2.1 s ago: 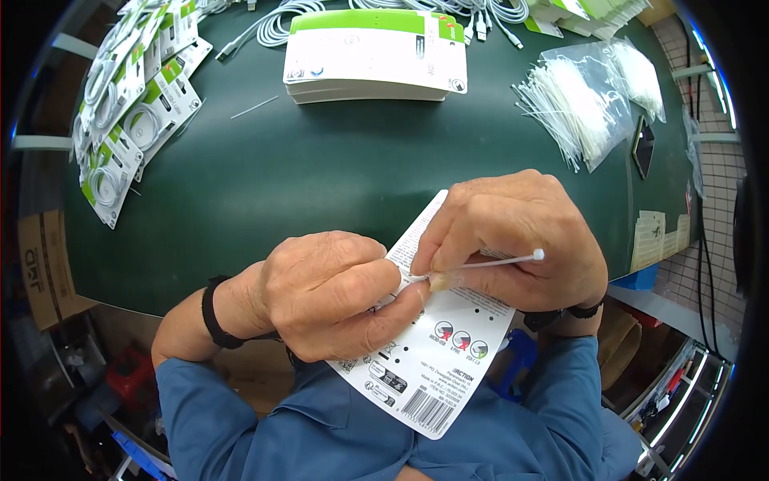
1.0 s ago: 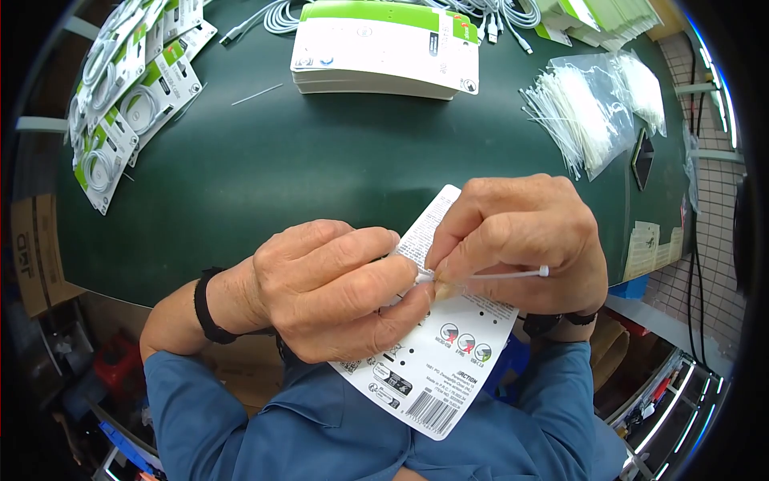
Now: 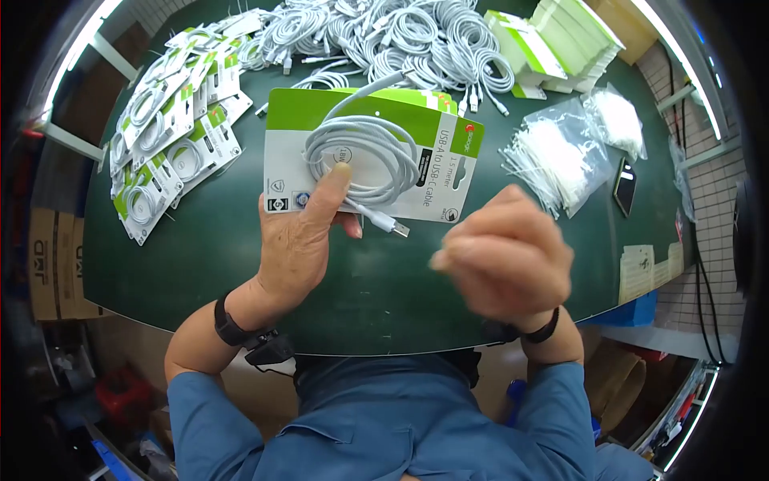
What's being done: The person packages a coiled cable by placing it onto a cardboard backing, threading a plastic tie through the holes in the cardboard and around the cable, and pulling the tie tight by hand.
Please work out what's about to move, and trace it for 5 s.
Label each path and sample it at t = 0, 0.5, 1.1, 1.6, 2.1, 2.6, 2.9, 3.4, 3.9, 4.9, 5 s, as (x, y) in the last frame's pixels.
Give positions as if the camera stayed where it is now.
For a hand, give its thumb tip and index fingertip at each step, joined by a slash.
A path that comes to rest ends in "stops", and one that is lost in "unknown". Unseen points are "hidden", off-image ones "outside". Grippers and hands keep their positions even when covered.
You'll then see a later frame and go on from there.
green and white cardboard backing card: (373, 156) (396, 139) (381, 147) (403, 160) (397, 170) (395, 157) (392, 153) (397, 151) (401, 154) (404, 143) (407, 142)
coiled white USB cable: (363, 160) (395, 140) (387, 141) (402, 152) (394, 163) (389, 152) (389, 152) (396, 153) (400, 157) (403, 146) (406, 147)
white plastic zip tie: (415, 241) (391, 212) hidden hidden hidden (390, 213) (391, 212) (394, 211) (393, 233) (399, 221) (399, 222)
left hand: (347, 173)/(347, 160) (375, 154)/(376, 142) (369, 157)/(374, 137) (380, 166)/(401, 167) (397, 187)/(399, 167) (387, 168)/(391, 155) (385, 172)/(387, 169) (393, 174)/(396, 175) (395, 181)/(400, 181) (393, 155)/(399, 155) (393, 156)/(399, 155)
right hand: (442, 251)/(448, 246) (426, 215)/(415, 207) (409, 200)/(400, 180) (417, 213)/(403, 194) (405, 225)/(402, 208) (415, 206)/(408, 197) (410, 212)/(400, 206) (393, 228)/(397, 217) (402, 218)/(397, 216) (402, 200)/(402, 195) (403, 200)/(403, 191)

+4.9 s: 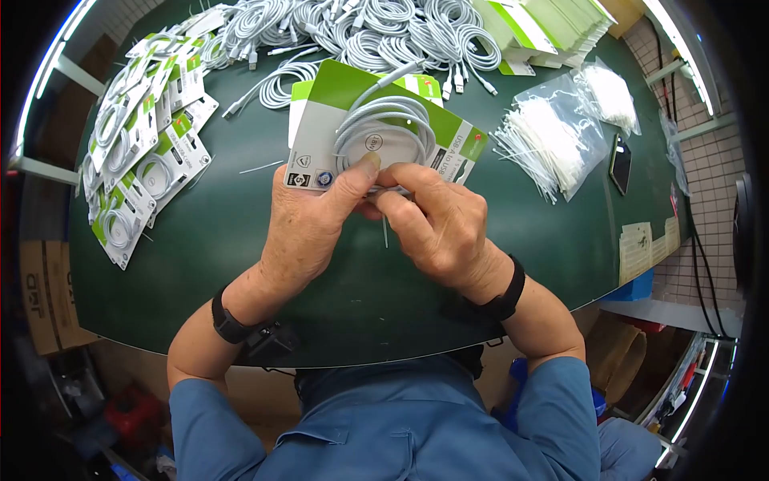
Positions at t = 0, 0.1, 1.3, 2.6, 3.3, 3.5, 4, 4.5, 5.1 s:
green and white cardboard backing card: (384, 138) (388, 138) (391, 125) (404, 127) (406, 131) (405, 133) (412, 138) (398, 125) (393, 123)
coiled white USB cable: (384, 142) (388, 142) (390, 136) (390, 134) (391, 139) (391, 143) (406, 144) (398, 140) (398, 138)
white plastic zip tie: (386, 230) (386, 230) (386, 221) (377, 238) (379, 242) (375, 239) (422, 164) (420, 146) (401, 176)
left hand: (373, 155)/(380, 153) (373, 156)/(380, 152) (377, 153)/(373, 142) (377, 147)/(376, 121) (379, 153)/(374, 121) (378, 153)/(375, 129) (391, 164)/(395, 144) (382, 156)/(388, 140) (381, 157)/(386, 147)
right hand: (388, 202)/(387, 198) (389, 202)/(388, 194) (382, 219)/(383, 217) (387, 233)/(382, 221) (383, 244)/(379, 230) (383, 240)/(377, 228) (411, 176)/(424, 171) (421, 171)/(403, 155) (412, 210)/(390, 203)

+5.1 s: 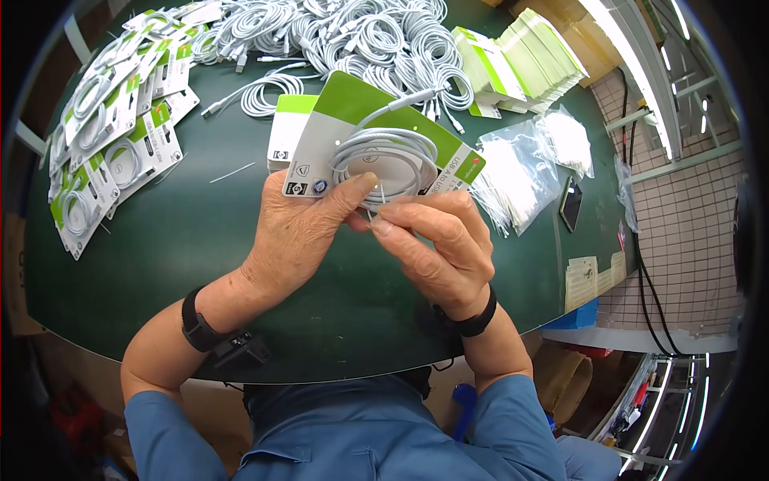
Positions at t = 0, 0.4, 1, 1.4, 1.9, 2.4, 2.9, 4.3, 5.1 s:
green and white cardboard backing card: (381, 150) (378, 146) (380, 151) (380, 153) (386, 163) (394, 159) (411, 183) (365, 155) (370, 153)
coiled white USB cable: (383, 165) (384, 165) (387, 170) (388, 170) (388, 176) (390, 168) (404, 197) (367, 163) (370, 160)
white plastic zip tie: (382, 200) (380, 216) (376, 217) (374, 219) (370, 221) (369, 220) (377, 228) (362, 208) (366, 208)
left hand: (367, 180)/(369, 172) (369, 181)/(369, 171) (371, 186)/(372, 175) (372, 189)/(375, 176) (370, 193)/(376, 183) (370, 190)/(380, 170) (383, 201)/(391, 176) (357, 177)/(355, 154) (362, 180)/(357, 152)
right hand: (386, 232)/(373, 224) (385, 238)/(386, 224) (384, 232)/(385, 220) (388, 220)/(384, 216) (393, 213)/(385, 207) (392, 216)/(387, 204) (458, 174)/(450, 165) (376, 230)/(372, 212) (384, 215)/(381, 209)

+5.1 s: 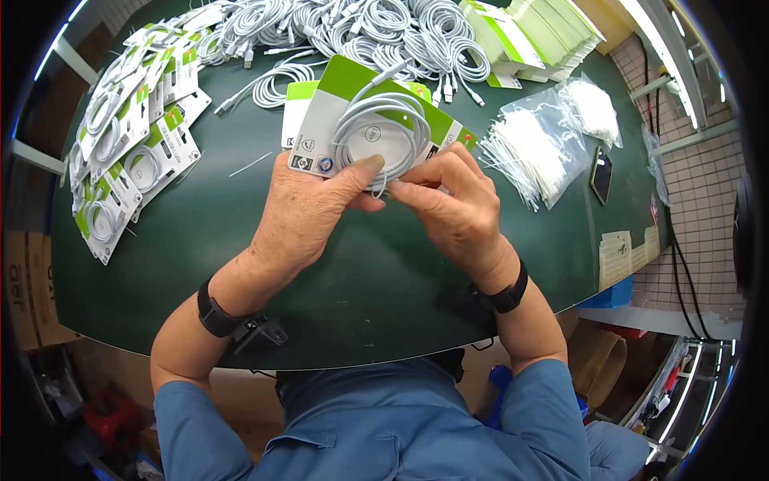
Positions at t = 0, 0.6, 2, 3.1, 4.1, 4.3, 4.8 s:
green and white cardboard backing card: (381, 130) (381, 134) (422, 199) (420, 196) stops
coiled white USB cable: (382, 137) (383, 141) (424, 213) (423, 201) (426, 209) stops
white plastic zip tie: (382, 186) (387, 176) (408, 243) hidden hidden hidden hidden
left hand: (374, 158)/(368, 131) (380, 163)/(378, 138) (414, 226)/(423, 200) (415, 231)/(418, 205) (408, 239)/(409, 197) (410, 231)/(414, 193) (409, 240)/(412, 210)
right hand: (403, 193)/(397, 186) (423, 178)/(429, 166) (454, 192)/(420, 176) (412, 220)/(400, 164) (418, 204)/(409, 148) (434, 170)/(406, 147) (415, 186)/(412, 176)

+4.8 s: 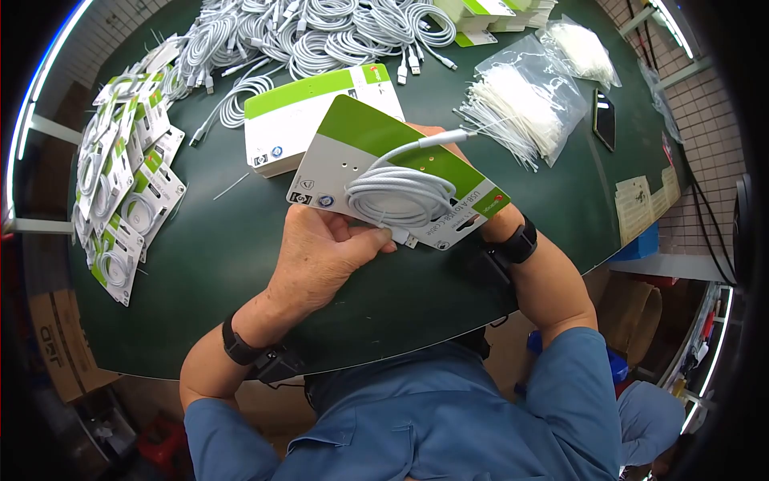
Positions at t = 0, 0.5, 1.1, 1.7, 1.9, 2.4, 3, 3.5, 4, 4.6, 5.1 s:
green and white cardboard backing card: (393, 179) (396, 186) (378, 162) (342, 176) (337, 242) (339, 234) stops
coiled white USB cable: (400, 196) (402, 201) (382, 164) (339, 181) (330, 242) (330, 233) stops
left hand: (386, 233)/(386, 200) (392, 231)/(386, 191) (366, 213)/(364, 188) (332, 231)/(326, 188) (329, 280)/(320, 242) (319, 291)/(315, 286) (319, 279)/(324, 264) (320, 281)/(325, 265) (322, 276)/(327, 263) stops
right hand: (381, 175)/(379, 164) (382, 183)/(364, 157) (384, 145)/(384, 140) (379, 254)/(362, 241) (367, 284)/(356, 276) (357, 271)/(353, 254) (357, 274)/(358, 256) (356, 270)/(358, 257) (355, 269)/(356, 255) (347, 263)/(355, 250) (348, 268)/(360, 256)

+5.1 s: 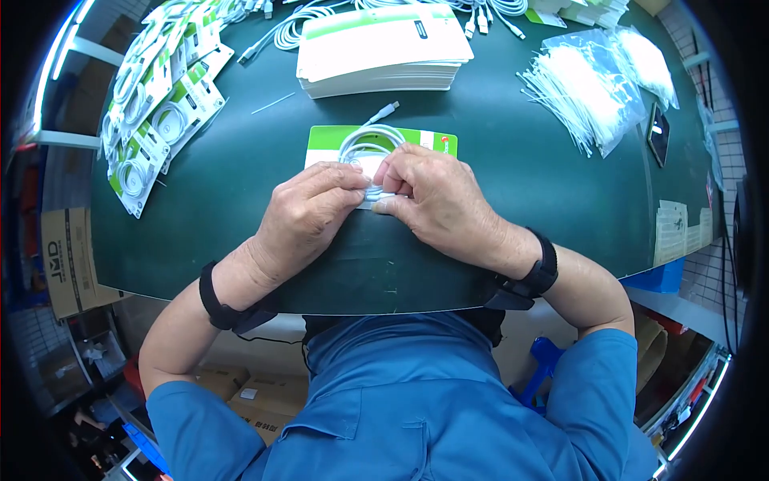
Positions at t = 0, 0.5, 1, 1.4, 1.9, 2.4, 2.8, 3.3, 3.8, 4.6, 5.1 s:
left hand: (351, 199)/(354, 192) (347, 206)/(356, 193) (354, 201)/(353, 191) (353, 207)/(356, 198) (347, 221)/(349, 213) (348, 213)/(356, 204) (351, 214)/(356, 205) (353, 214)/(358, 205) (362, 203)/(358, 189) (364, 204)/(367, 198) (360, 205)/(356, 198)
right hand: (381, 204)/(397, 193) (383, 204)/(393, 191) (386, 210)/(394, 199) (387, 211)/(391, 196) (392, 221)/(393, 206) (394, 216)/(388, 203) (394, 221)/(390, 209) (391, 203)/(389, 195) (388, 200)/(387, 194) (386, 199)/(382, 193) (395, 202)/(388, 192)

